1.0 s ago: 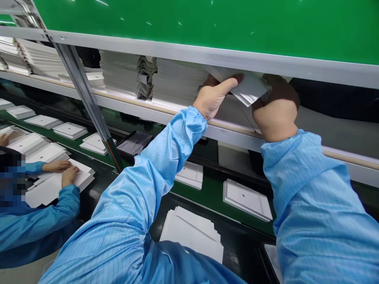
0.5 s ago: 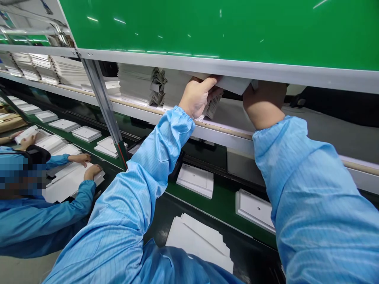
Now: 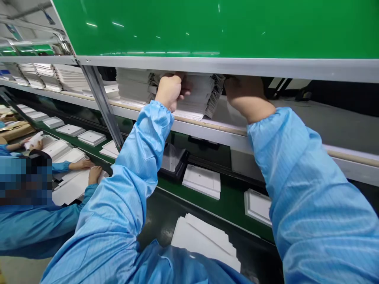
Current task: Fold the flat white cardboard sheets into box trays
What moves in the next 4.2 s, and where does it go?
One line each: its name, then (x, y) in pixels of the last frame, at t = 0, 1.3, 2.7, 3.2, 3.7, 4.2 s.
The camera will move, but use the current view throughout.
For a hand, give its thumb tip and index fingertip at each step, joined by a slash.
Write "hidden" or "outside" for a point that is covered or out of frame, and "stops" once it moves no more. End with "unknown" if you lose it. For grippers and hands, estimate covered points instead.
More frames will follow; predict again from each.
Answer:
white cardboard sheet with round hole: (205, 245) (210, 254) (210, 258) (211, 259) (211, 256) (212, 255)
left hand: (185, 62)/(190, 81) (199, 224)/(200, 210) (207, 235)/(205, 234) (208, 232)/(208, 233) (209, 228)/(210, 223) (208, 229)/(209, 225)
right hand: (227, 78)/(225, 79) (229, 269)/(229, 255) (223, 243)/(221, 244) (221, 239)/(219, 239) (218, 237)/(217, 228) (219, 236)/(217, 229)

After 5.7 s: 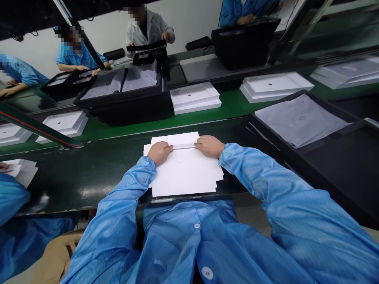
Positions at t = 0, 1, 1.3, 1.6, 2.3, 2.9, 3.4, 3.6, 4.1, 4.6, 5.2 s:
white cardboard sheet with round hole: (183, 167) (181, 174) (182, 175) (183, 173) (182, 168) (183, 169) (183, 165) (175, 168) (179, 170) (180, 174) (180, 180)
left hand: (172, 149)/(173, 147) (160, 155)/(162, 151) (161, 155)/(162, 153) (161, 154)/(161, 154) (157, 151)/(158, 151) (157, 150)/(159, 148) (153, 161)/(150, 158) (149, 152)/(148, 149) (166, 144)/(169, 140) (165, 151)/(168, 145) (165, 153)/(169, 151)
right hand: (195, 147)/(196, 147) (162, 155)/(162, 151) (162, 155)/(163, 153) (164, 154)/(164, 154) (199, 144)/(197, 145) (201, 146)/(201, 148) (211, 152)/(210, 152) (204, 169)/(206, 171) (184, 141)/(184, 131) (187, 149)/(184, 142) (188, 152)/(185, 146)

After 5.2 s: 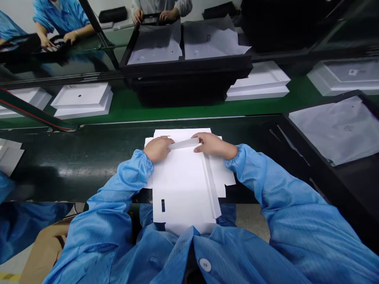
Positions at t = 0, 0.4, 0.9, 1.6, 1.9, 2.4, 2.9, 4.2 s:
white cardboard sheet with round hole: (184, 181) (182, 179) (184, 189) (184, 193) (184, 193) (183, 187) (183, 190) (180, 184)
left hand: (168, 149)/(173, 146) (166, 148)/(167, 145) (170, 159)/(171, 158) (179, 164)/(176, 158) (173, 161)/(176, 159) (172, 152)/(175, 145) (174, 155)/(175, 148) (167, 152)/(174, 148)
right hand: (196, 150)/(192, 143) (195, 147)/(194, 144) (193, 160)/(196, 155) (185, 163)/(186, 156) (186, 160)/(187, 157) (183, 150)/(180, 144) (183, 155)/(184, 149) (194, 149)/(192, 150)

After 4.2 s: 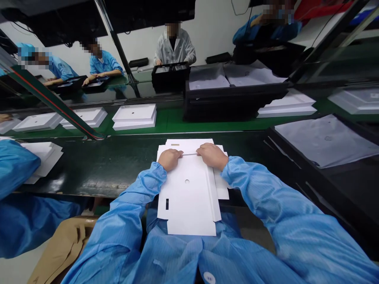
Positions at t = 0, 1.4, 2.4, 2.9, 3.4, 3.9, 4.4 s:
white cardboard sheet with round hole: (188, 186) (184, 174) (189, 178) (190, 177) (190, 185) stops
left hand: (177, 157)/(183, 154) (169, 160)/(172, 151) (177, 158)/(182, 158) (178, 156)/(183, 158) (186, 177)/(182, 170) (186, 171)/(187, 171) (187, 164)/(189, 161)
right hand: (200, 154)/(198, 156) (210, 162)/(215, 164) (208, 162)/(207, 159) (211, 158)/(211, 160) (202, 180)/(208, 174) (195, 171)/(198, 172) (196, 163)/(195, 162)

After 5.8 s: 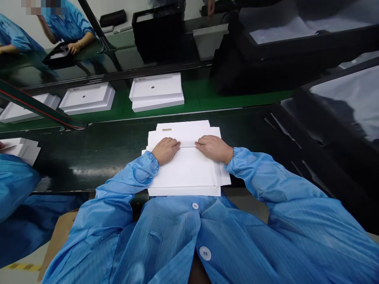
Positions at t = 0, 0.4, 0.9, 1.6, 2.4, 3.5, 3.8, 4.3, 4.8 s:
white cardboard sheet with round hole: (184, 166) (182, 165) (180, 166) (181, 169) (181, 170) (180, 168) (180, 168) (183, 158) (169, 156)
left hand: (179, 148)/(180, 145) (179, 148)/(180, 145) (177, 148)/(178, 146) (159, 152)/(160, 144) (160, 153)/(161, 146) (155, 154)/(156, 149) (151, 153)/(155, 152) (148, 146)/(141, 130) (157, 128)/(156, 114)
right hand: (197, 145)/(198, 147) (198, 146)/(199, 146) (206, 144)/(209, 146) (173, 153)/(172, 144) (164, 153)/(164, 148) (170, 151)/(174, 150) (170, 151)/(175, 151) (178, 135)/(182, 137) (190, 142)/(196, 145)

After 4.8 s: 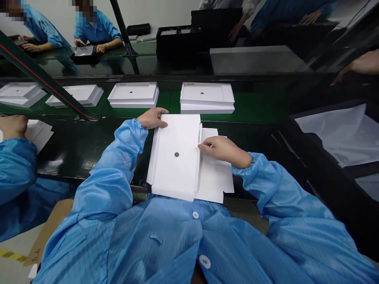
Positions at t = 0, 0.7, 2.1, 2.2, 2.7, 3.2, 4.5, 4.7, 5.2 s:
white cardboard sheet with round hole: (176, 155) (184, 159) (186, 158) (186, 158) (186, 158) (186, 159) (186, 168) stops
left hand: (169, 127)/(170, 115) (171, 123)/(169, 125) (168, 131)/(168, 130) (168, 132)/(167, 126) (171, 127)/(168, 119) (172, 135)/(176, 124) (170, 142)/(179, 138) (174, 149)/(177, 146) (181, 151)/(181, 146)
right hand: (200, 144)/(204, 149) (199, 136)/(198, 134) (200, 131)/(199, 126) (200, 130)/(199, 126) (202, 135)/(199, 126) (198, 135)/(201, 132) (201, 140)/(195, 139) (197, 152)/(197, 151) (189, 153)/(190, 148)

